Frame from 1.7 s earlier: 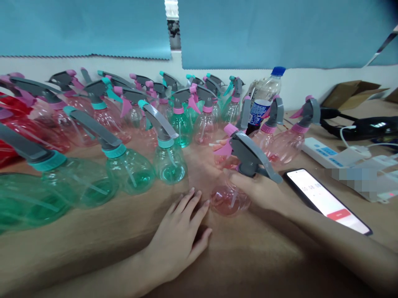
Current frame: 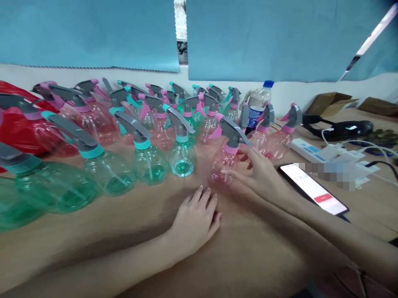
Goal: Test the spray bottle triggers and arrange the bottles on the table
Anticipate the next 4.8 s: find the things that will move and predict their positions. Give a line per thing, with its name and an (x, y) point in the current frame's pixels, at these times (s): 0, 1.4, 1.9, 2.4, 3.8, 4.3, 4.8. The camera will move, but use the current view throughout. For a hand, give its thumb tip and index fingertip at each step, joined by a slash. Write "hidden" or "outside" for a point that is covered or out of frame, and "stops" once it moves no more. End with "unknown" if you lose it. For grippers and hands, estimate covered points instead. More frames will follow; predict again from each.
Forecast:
pink spray bottle with grey trigger head: (226, 161) (208, 143) stops
pink spray bottle with grey trigger head: (241, 132) (241, 132) (239, 143) (258, 170) (279, 175) (275, 171) (272, 166)
left hand: (218, 213)/(217, 198) (217, 213)/(216, 198) (216, 211)/(217, 196) (230, 211)/(234, 189) unknown
right hand: (226, 172)/(233, 151) (240, 145)/(250, 133) (233, 150)/(244, 137) (253, 185)/(263, 171) (266, 173)/(263, 149) unknown

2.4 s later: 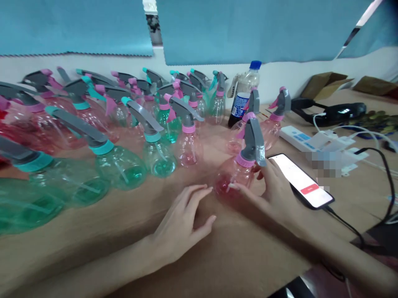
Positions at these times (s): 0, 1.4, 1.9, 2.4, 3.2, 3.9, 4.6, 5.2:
pink spray bottle with grey trigger head: (239, 171) (261, 178) (257, 171) (254, 165) (242, 162) (232, 160) (234, 160) (237, 160)
right hand: (234, 188)/(246, 171) (245, 176)/(243, 149) unknown

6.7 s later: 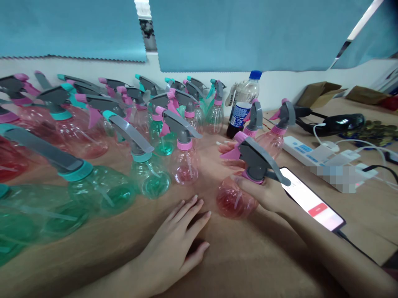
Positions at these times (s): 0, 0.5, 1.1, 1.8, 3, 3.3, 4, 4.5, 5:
right hand: (236, 176)/(222, 157) (236, 176)/(223, 159) (238, 178)/(226, 168) (240, 178)/(251, 178) (234, 177)/(222, 159) (234, 179)/(223, 160) (235, 180)/(229, 170) (236, 180)/(235, 170) (237, 181)/(237, 184)

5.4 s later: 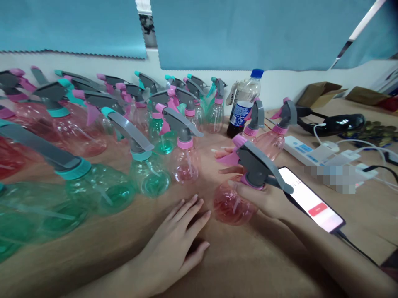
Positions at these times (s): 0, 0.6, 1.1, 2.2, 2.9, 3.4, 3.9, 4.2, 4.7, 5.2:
pink spray bottle with grey trigger head: (241, 191) (241, 191) (241, 191) (241, 191) (242, 194) (240, 192) (240, 191) (240, 191) (239, 190) (227, 167)
right hand: (231, 181)/(219, 155) (231, 182)/(220, 150) (230, 180)/(219, 153) (234, 180)/(221, 157) (234, 183)/(233, 184) (231, 182)/(223, 167) (230, 181)/(221, 159) (221, 184)/(219, 161) (232, 227)/(252, 178) (221, 188)/(234, 159)

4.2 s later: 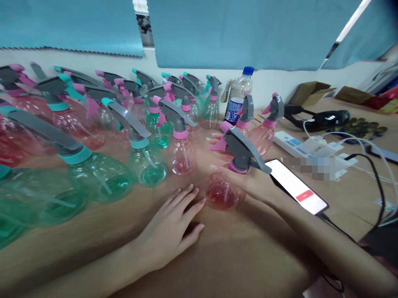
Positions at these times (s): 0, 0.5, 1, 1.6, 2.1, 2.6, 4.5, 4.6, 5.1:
pink spray bottle with grey trigger head: (231, 177) (230, 178) (220, 158) (210, 141) stops
pink spray bottle with grey trigger head: (241, 130) (241, 130) (241, 130) (241, 130) (241, 130) hidden (227, 188) (230, 186) (234, 185)
left hand: (201, 226)/(206, 202) (202, 224)/(204, 202) (200, 226)/(203, 203) (198, 226)/(204, 203) (198, 224)/(204, 203) (202, 218)/(210, 204) (185, 235)/(190, 202) (183, 236)/(189, 205) (185, 235)/(190, 206)
right hand: (212, 169)/(212, 150) (223, 207)/(241, 164) (214, 175)/(226, 149) (206, 152)/(216, 130) (234, 147)/(237, 134) unknown

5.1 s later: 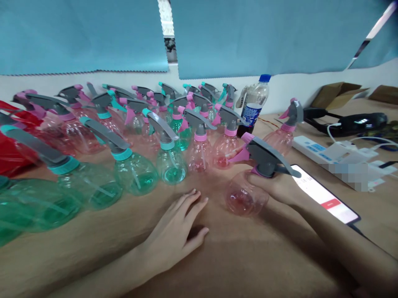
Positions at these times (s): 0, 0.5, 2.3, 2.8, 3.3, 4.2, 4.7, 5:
pink spray bottle with grey trigger head: (252, 184) (253, 184) (246, 191) stops
right hand: (248, 174)/(249, 170) (248, 172)/(259, 174) (243, 179)/(246, 183) unknown

